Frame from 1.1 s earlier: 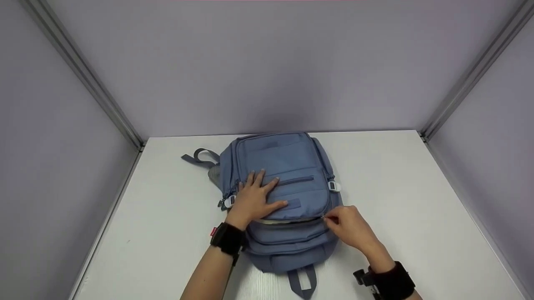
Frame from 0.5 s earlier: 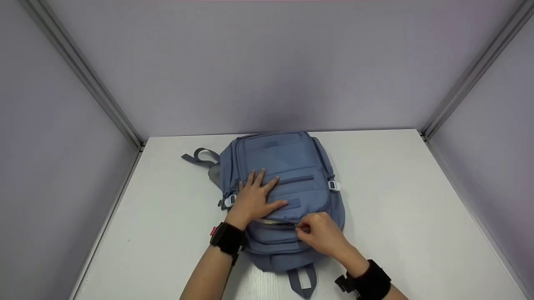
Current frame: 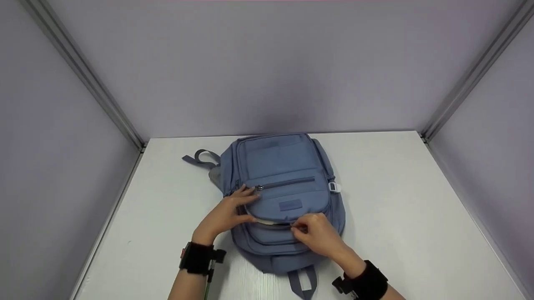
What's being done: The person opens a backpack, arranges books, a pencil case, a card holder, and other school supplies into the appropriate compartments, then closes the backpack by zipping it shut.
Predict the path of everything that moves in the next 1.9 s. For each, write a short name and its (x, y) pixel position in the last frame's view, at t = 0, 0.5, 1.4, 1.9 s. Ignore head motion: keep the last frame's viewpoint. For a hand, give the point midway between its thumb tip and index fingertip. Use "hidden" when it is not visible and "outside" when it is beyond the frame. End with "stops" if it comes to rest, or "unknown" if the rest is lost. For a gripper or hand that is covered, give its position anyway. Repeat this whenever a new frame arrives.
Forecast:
left hand: (257, 209) (262, 205) (273, 230) (269, 228)
right hand: (290, 230) (279, 230) (271, 242) (287, 222)

